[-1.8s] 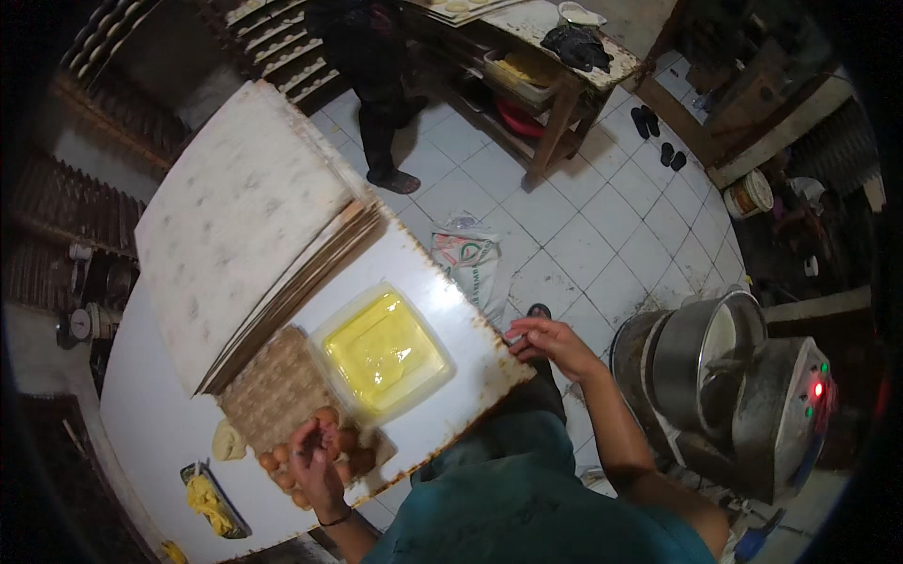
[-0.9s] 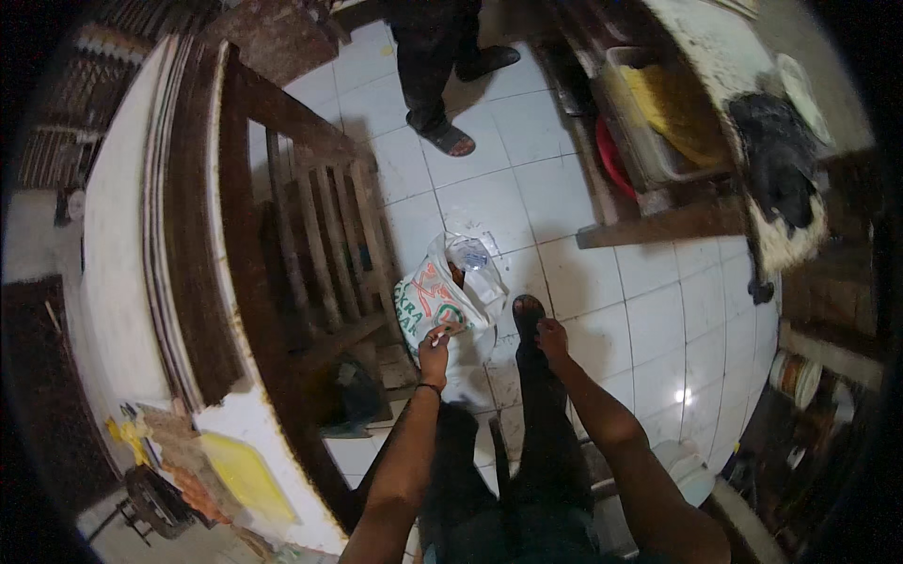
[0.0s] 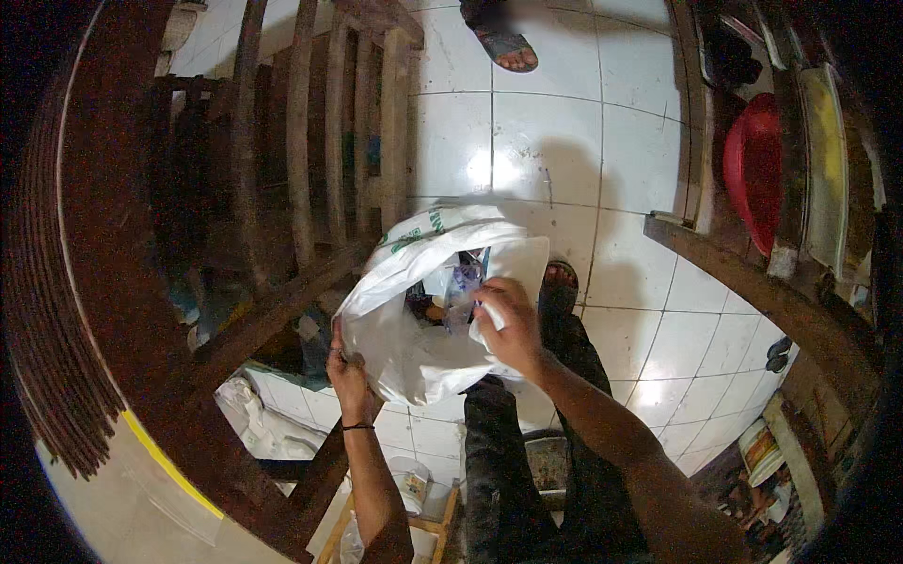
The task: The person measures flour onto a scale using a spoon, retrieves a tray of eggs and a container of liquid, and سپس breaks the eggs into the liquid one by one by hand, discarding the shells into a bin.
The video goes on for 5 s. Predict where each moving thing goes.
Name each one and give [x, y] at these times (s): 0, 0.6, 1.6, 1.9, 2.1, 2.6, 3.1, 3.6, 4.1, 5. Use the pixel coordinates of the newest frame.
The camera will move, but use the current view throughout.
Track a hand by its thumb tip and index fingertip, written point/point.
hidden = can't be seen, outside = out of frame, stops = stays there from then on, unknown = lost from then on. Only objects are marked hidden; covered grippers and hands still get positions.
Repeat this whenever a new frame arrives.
white plastic sack: [440, 303] [433, 327] [425, 331] [425, 331] [425, 331] hidden hidden hidden hidden hidden
brown egg: hidden hidden hidden [107, 395] [107, 395] [107, 395] [120, 376] [99, 376] [90, 354] [90, 354]
brown egg: hidden hidden hidden [113, 401] [113, 401] [113, 401] [113, 401] [99, 381] [92, 362] [92, 362]
brown egg: hidden hidden hidden [120, 409] [120, 409] [120, 409] [120, 409] [120, 409] [120, 409] [93, 366]
brown egg: hidden hidden hidden [123, 428] [123, 428] [123, 428] [126, 424] [129, 420] [132, 416] [102, 376]
left hand: [364, 359]/[344, 316] [370, 374]/[337, 333] [416, 432]/[389, 410] [389, 537]/[387, 517] outside/[327, 555] [110, 420]/[102, 402] [127, 385]/[116, 366] [106, 383]/[95, 367] [116, 391]/[99, 375] [104, 371]/[93, 357]
right hand: [478, 313]/[479, 290] [509, 362]/[515, 355] [533, 371]/[573, 338] [542, 489]/[551, 467] [544, 467]/[527, 450] [135, 555]/[113, 511] [126, 408]/[114, 387] [108, 387]/[98, 365] [125, 408]/[115, 389] [126, 404]/[111, 386]

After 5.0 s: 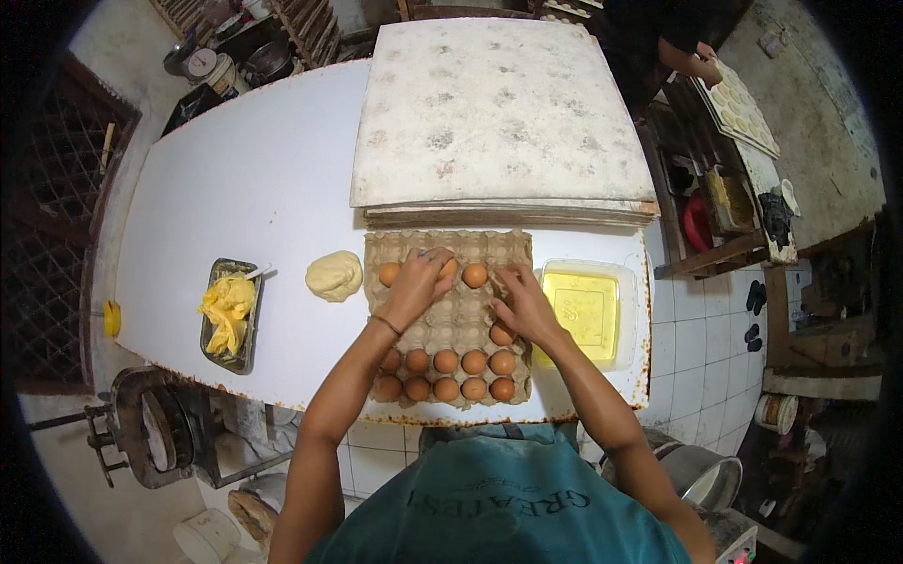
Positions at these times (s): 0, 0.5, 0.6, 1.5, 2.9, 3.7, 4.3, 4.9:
brown egg: [391, 274] [391, 274] [391, 274] [391, 274] [391, 274] [391, 274] [395, 271] [515, 316]
brown egg: [417, 274] [417, 274] [417, 274] [417, 274] [417, 274] [417, 274] [496, 297] [578, 320]
brown egg: [501, 334] [512, 279] [505, 271] [503, 273] [501, 273] [474, 303] stops
brown egg: [391, 361] [391, 361] [391, 361] [392, 304] stops
brown egg: [418, 361] [418, 361] [418, 361] [414, 303] stops
brown egg: [446, 362] [446, 362] [446, 362] [446, 362] [439, 329] [447, 303] stops
left hand: [450, 282]/[452, 260] [370, 308]/[360, 287] [364, 334]/[356, 313] [398, 315]/[394, 291] [444, 339]/[444, 319] [406, 320]/[400, 304] [402, 281]/[394, 262] [501, 293]/[507, 296]
right hand: [497, 308]/[496, 281] [516, 299]/[513, 271] [512, 282]/[509, 255] [426, 317]/[421, 293] [502, 289]/[494, 265] [480, 291]/[478, 268] [414, 276]/[415, 260] [584, 314]/[571, 303]

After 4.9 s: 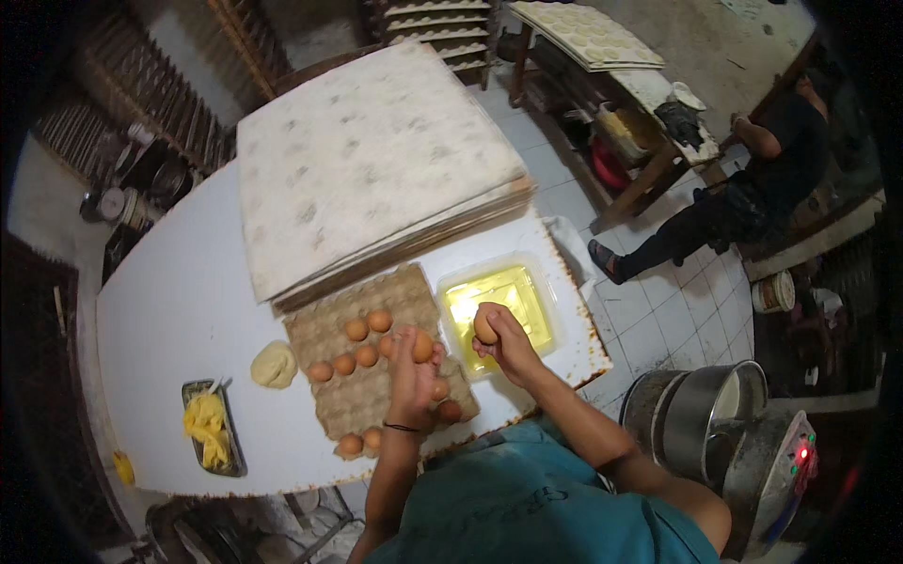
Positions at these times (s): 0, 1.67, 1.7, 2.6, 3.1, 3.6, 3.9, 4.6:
brown egg: [420, 345] [492, 310] [493, 310] [498, 306] [342, 327] [337, 336] stops
brown egg: [487, 324] [537, 280] [535, 280] [545, 286] [538, 306] [513, 314] [525, 311] [525, 297]
left hand: [402, 329]/[411, 329] [470, 296]/[480, 299] [471, 297]/[481, 299] [493, 297]/[493, 297] [361, 329]/[344, 317] [492, 326]/[486, 305] [523, 320]/[515, 298] [532, 312]/[510, 282]
right hand: [492, 315]/[479, 309] [533, 274]/[526, 270] [530, 275]/[524, 270] [550, 277]/[538, 276] [539, 313]/[541, 291] [519, 329]/[512, 298] [536, 322]/[525, 299] [540, 314]/[532, 285]

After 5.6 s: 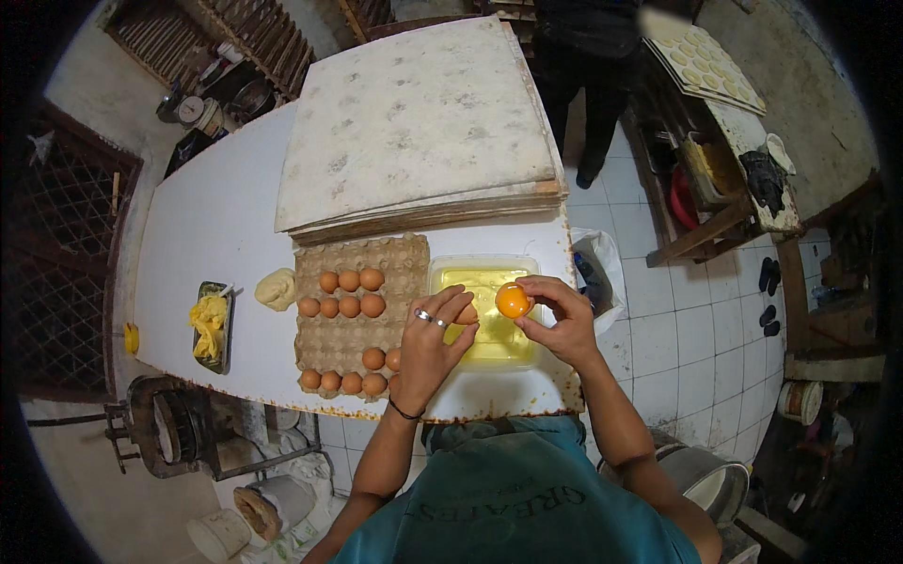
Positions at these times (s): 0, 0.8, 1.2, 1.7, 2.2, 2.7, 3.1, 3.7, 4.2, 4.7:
brown egg: [514, 300] [510, 307] [506, 308] [508, 297] [485, 298] [485, 301] [488, 304] [495, 301] [499, 306] [494, 317]
eggshell half: [464, 312] [476, 318] [478, 317] [460, 315] [450, 319] [459, 324] [460, 322] [441, 319] [460, 321] [467, 323]
left hand: [472, 326]/[469, 296] [481, 340]/[473, 300] [487, 338]/[474, 300] [469, 340]/[444, 302] [457, 345]/[435, 302] [464, 345]/[449, 301] [467, 341]/[457, 300] [455, 336]/[445, 301] [466, 341]/[456, 302] [473, 347]/[462, 306]
right hand: [520, 321]/[524, 288] [517, 327]/[522, 293] [514, 329]/[512, 296] [512, 322]/[505, 297] [499, 319]/[493, 285] [499, 327]/[493, 292] [498, 325]/[492, 290] [506, 319]/[501, 281] [509, 324]/[503, 289] [507, 335]/[495, 303]

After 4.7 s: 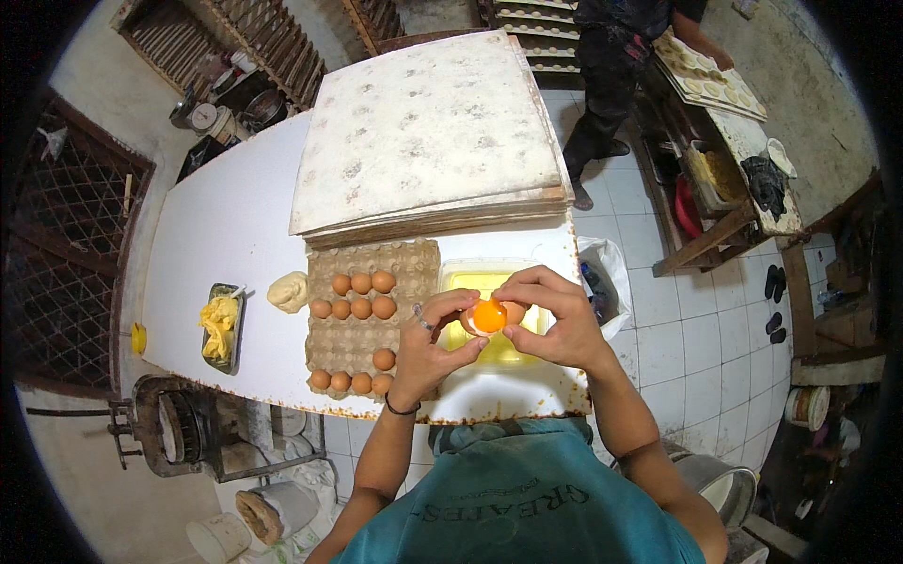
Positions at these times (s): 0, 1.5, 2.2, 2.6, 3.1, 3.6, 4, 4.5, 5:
brown egg: [502, 310] [493, 305] [520, 286] [722, 425] [732, 519] [724, 526] [692, 430] hidden hidden
eggshell half: [477, 319] [468, 323] [471, 313] [508, 314] [609, 295] [602, 281] hidden hidden hidden
left hand: [482, 342]/[472, 301] [468, 337]/[465, 301] [470, 326]/[465, 302] [503, 323]/[505, 296] [605, 298]/[607, 281] [604, 271]/[596, 273] [600, 265]/[598, 259] [320, 324]/[323, 304] [327, 307]/[325, 286]
right hand: [515, 328]/[503, 296] [503, 323]/[497, 288] [527, 309]/[533, 264] [707, 444]/[731, 423] [732, 520]/[734, 523] [729, 529]/[728, 524] [700, 434]/[696, 422] [674, 321]/[661, 320] [363, 293]/[359, 277]

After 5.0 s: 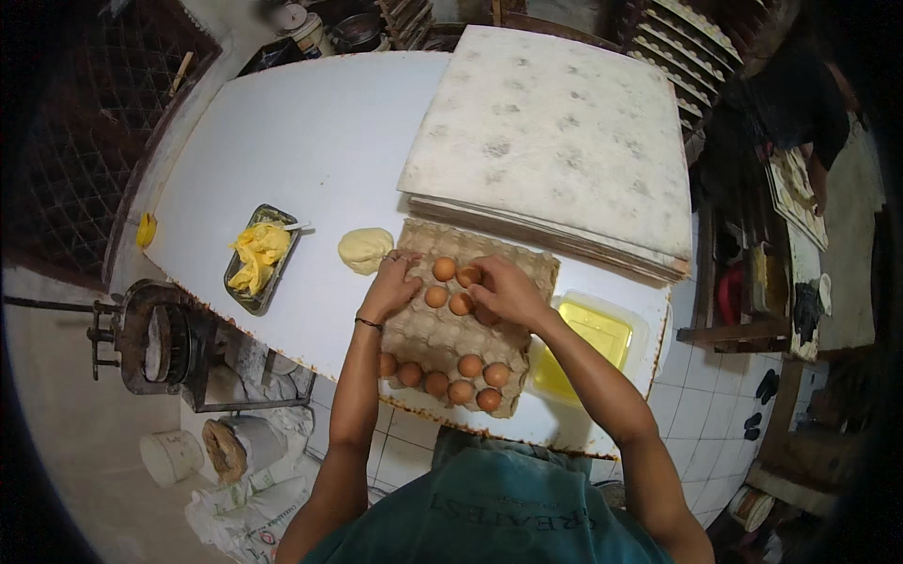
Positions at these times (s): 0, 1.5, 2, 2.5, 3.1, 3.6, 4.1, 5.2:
brown egg: [444, 268] [665, 374] [656, 356] [652, 366] [640, 362] [636, 358] [585, 290] [625, 348]
brown egg: hidden [627, 364] [612, 353] [614, 354] [607, 356] [600, 350] hidden [481, 273]
left hand: [414, 284]/[416, 259] [624, 334]/[626, 342] [605, 328]/[614, 336] [604, 327]/[616, 334] [598, 332]/[610, 341] [592, 326]/[602, 336] [605, 332]/[604, 336] [614, 343]/[616, 338]
right hand: [477, 293]/[476, 272] [664, 373]/[666, 354] [663, 353]/[657, 335] [652, 360]/[652, 342] [648, 356]/[642, 341] [643, 352]/[636, 339] [571, 304]/[584, 273] [626, 361]/[629, 335]

